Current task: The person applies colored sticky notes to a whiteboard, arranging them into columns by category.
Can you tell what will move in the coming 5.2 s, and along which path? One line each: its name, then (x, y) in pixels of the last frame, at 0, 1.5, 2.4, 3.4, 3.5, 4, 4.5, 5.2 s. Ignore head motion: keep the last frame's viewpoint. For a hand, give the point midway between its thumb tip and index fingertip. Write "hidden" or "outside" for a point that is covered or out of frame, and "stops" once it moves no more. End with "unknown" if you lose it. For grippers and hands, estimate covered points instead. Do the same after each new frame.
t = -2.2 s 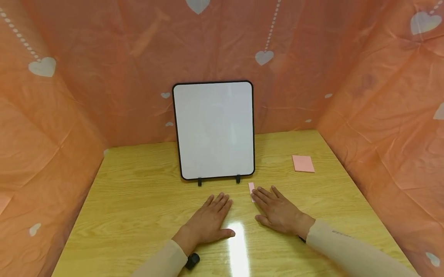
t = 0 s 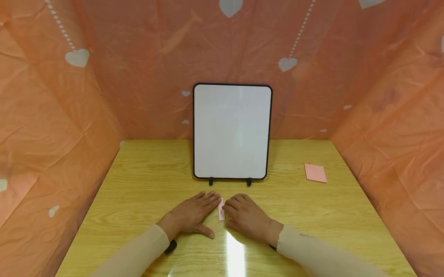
right hand: (221, 218) (220, 219) (221, 217) (221, 218) (221, 217) (219, 215) (221, 208) (222, 204)

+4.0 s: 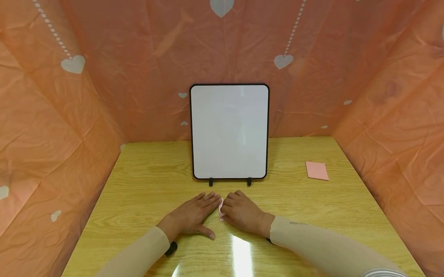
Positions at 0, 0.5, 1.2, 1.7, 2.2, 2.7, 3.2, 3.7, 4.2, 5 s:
pink sticky note strip: hidden (221, 205) (221, 203) (220, 202) (220, 201) (219, 201) (220, 201) (220, 200) (222, 198) (222, 194)
right hand: (219, 216) (221, 209) (221, 204) (221, 205) (220, 203) (219, 205) (219, 208) (219, 199) (220, 196) (222, 190)

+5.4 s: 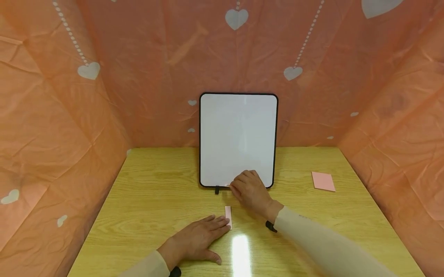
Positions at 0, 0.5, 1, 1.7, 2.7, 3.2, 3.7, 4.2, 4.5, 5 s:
pink sticky note strip: (228, 185) (229, 150) (224, 133) (217, 126) (217, 129) (218, 129) (218, 130) stops
right hand: (228, 187) (230, 151) (225, 133) (217, 126) (217, 131) (218, 132) (217, 135) (218, 137) (218, 139) (217, 141)

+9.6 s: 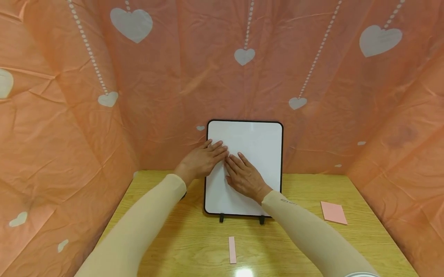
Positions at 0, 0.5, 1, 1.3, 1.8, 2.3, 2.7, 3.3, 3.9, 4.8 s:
left hand: (219, 158) (220, 158) (220, 158) (223, 159) (219, 158) (220, 159) (223, 159) (221, 159) (219, 170) (217, 216)

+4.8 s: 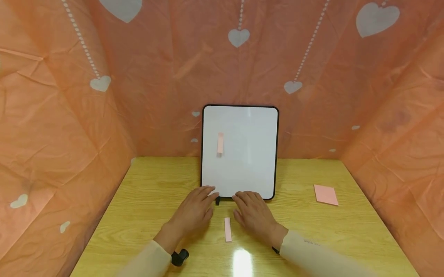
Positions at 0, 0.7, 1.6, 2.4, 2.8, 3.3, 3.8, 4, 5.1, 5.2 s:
left hand: (213, 201) (222, 229) unknown
right hand: (231, 204) (230, 224) (226, 236) (226, 234) (226, 235) (226, 239) (226, 235) (227, 234) (227, 226) (227, 226)

